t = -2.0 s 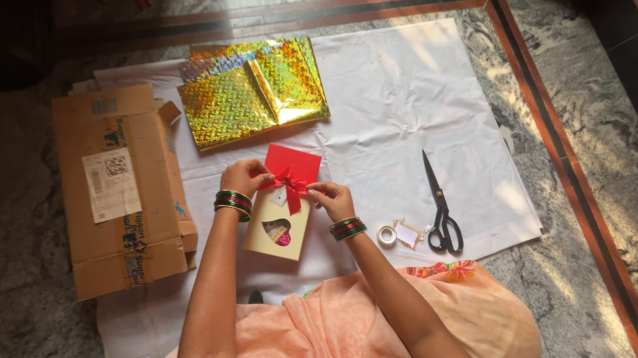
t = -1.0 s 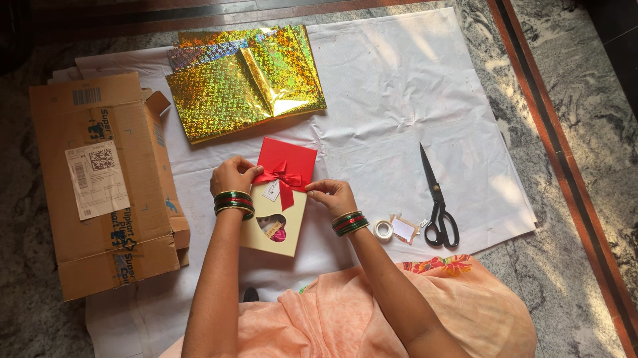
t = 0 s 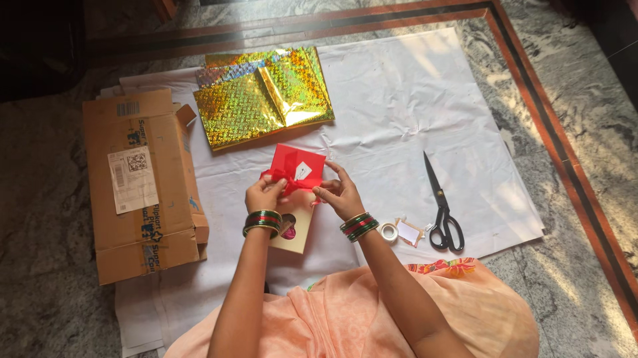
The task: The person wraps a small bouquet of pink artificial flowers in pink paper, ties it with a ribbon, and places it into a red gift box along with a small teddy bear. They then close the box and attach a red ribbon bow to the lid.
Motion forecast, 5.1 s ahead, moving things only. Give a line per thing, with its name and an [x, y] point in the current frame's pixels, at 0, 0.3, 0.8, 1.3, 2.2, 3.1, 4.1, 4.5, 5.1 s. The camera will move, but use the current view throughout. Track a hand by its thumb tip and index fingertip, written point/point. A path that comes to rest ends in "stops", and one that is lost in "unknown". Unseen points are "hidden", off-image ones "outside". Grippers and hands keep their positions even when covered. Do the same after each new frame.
red and cream box lid with heart window: [290, 200] [290, 200] [290, 200] [291, 198] [291, 207] [291, 214] [303, 219] [304, 219] [330, 243]
red ribbon bow with tag: [293, 183] [296, 186] [295, 184] [293, 182] [297, 195] [297, 195] [311, 209] [312, 208] [338, 222]
left hand: [284, 179]/[282, 177] [283, 182]/[281, 185] [284, 181]/[278, 186] [282, 179]/[265, 158] [284, 188]/[277, 171] [290, 194]/[288, 177] [300, 192]/[302, 180] [301, 189]/[304, 177] [314, 200]/[321, 197]
right hand: [318, 189]/[326, 162] [315, 193]/[316, 182] [320, 187]/[318, 183] [318, 194]/[320, 182] [319, 206]/[330, 168] [318, 224]/[323, 215] [334, 233]/[333, 222] [335, 233]/[333, 224] [375, 242]/[371, 235]

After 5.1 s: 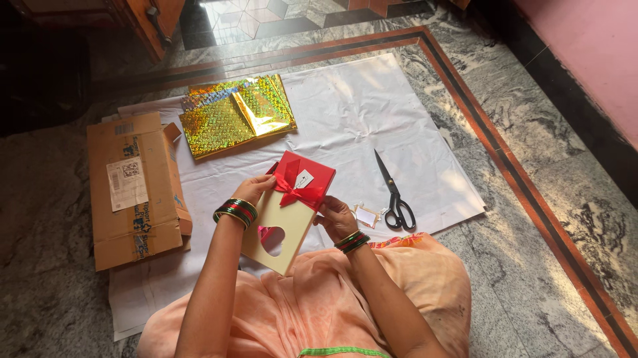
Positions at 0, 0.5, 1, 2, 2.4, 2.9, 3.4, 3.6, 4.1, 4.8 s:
red and cream box lid with heart window: [288, 212] [294, 217] [297, 220] [303, 197] [287, 187] [283, 177] [281, 157] [277, 161] [275, 164] [284, 164]
red ribbon bow with tag: [294, 194] [297, 197] [299, 200] [305, 198] hidden hidden hidden hidden hidden [318, 169]
left hand: [273, 178]/[281, 177] [272, 187]/[277, 183] [271, 188]/[279, 185] [283, 194]/[282, 176] [289, 211]/[299, 208] [282, 202]/[292, 199] [277, 192]/[281, 189] [277, 190]/[278, 182] [271, 192]/[244, 167] [273, 192]/[252, 164]
right hand: [324, 205]/[320, 200] [335, 205]/[331, 208] [335, 209]/[331, 211] [338, 191]/[328, 190] [326, 169]/[316, 169] [322, 179]/[307, 164] [325, 173]/[309, 154] [320, 177]/[304, 158] [311, 174]/[318, 148] [322, 159]/[313, 151]

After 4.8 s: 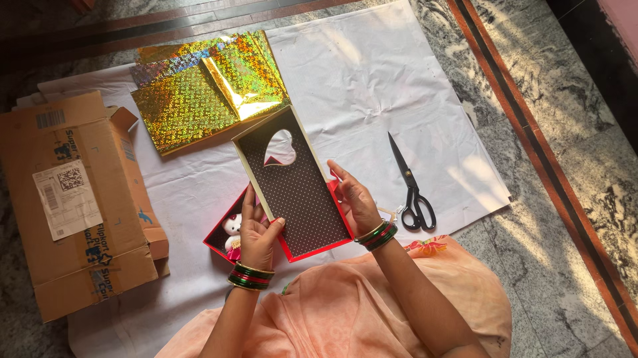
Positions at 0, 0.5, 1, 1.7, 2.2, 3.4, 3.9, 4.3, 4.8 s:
red and cream box lid with heart window: [294, 183] [295, 187] [286, 184] [300, 192] [298, 190] [294, 198] [287, 194] [288, 196] [284, 191]
red ribbon bow with tag: [337, 190] [340, 182] [321, 186] [332, 193] [330, 195] [319, 205] [311, 205] [310, 206] hidden
left hand: [282, 221]/[253, 182] [283, 221]/[253, 183] [276, 218]/[244, 184] [285, 220]/[261, 182] [279, 223]/[259, 185] [271, 223]/[261, 185] [261, 216]/[251, 185] [265, 213]/[248, 183] [314, 234]/[321, 210]
right hand: [346, 182]/[329, 164] [339, 182]/[334, 179] [332, 193]/[327, 181] [331, 193]/[333, 190] [327, 195]/[332, 192] [317, 206]/[324, 184] [306, 208]/[320, 174] [303, 208]/[325, 170] [352, 226]/[352, 198]

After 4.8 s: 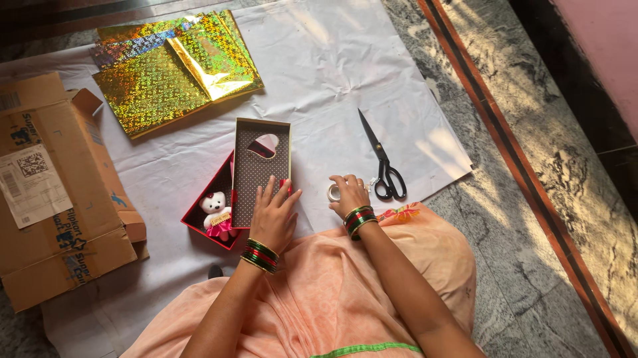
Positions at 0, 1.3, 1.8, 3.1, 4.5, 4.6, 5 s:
small roll of tape: [336, 192] [271, 179] [267, 183] [267, 195] stops
left hand: [294, 215]/[300, 190] [276, 195]/[271, 188] [278, 196]/[271, 190] [285, 198]/[271, 185] stops
right hand: [332, 207]/[332, 179] [293, 174]/[277, 170] [285, 187]/[283, 180] [287, 181]/[286, 177] stops

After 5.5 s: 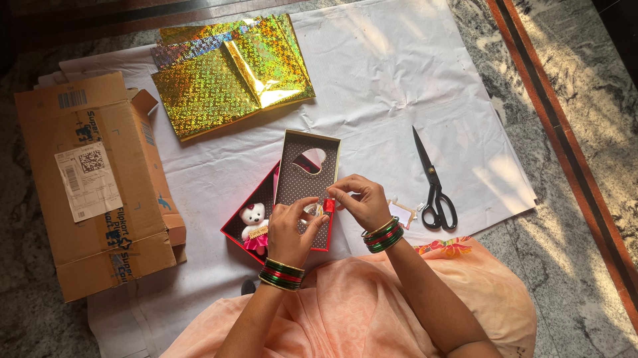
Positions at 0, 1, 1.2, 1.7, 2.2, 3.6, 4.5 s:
small roll of tape: [313, 211] [316, 218] [314, 223] [318, 225] [319, 227] hidden hidden
left hand: [328, 217]/[316, 200] [335, 224]/[320, 196] [333, 222]/[317, 202] [336, 228]/[325, 205] [333, 227]/[325, 212] [339, 240]/[324, 212] [316, 230]/[317, 211]
right hand: [332, 192]/[329, 189] [328, 197]/[329, 193] [332, 194]/[333, 189] [331, 192]/[332, 188] [329, 194]/[330, 188] [325, 199]/[329, 197] [324, 202]/[326, 174]

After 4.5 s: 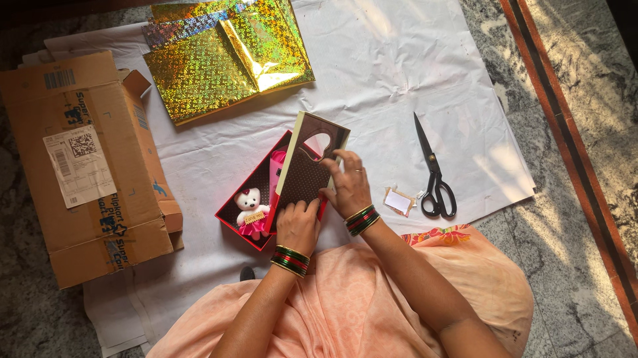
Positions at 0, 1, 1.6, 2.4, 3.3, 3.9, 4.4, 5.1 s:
red and cream box lid with heart window: [307, 175] [328, 182] [330, 183] [340, 177] [349, 175] stops
left hand: [314, 219]/[316, 200] [349, 239]/[344, 207] [347, 229]/[345, 208] [349, 223]/[351, 213] [364, 215]/[359, 204] [360, 214]/[358, 207] stops
right hand: [323, 191]/[325, 162] [346, 194]/[353, 151] [345, 197]/[356, 143] [355, 191]/[367, 141] [364, 191]/[375, 142] [374, 202]/[365, 196] [377, 213]/[359, 197] [408, 194]/[413, 192]

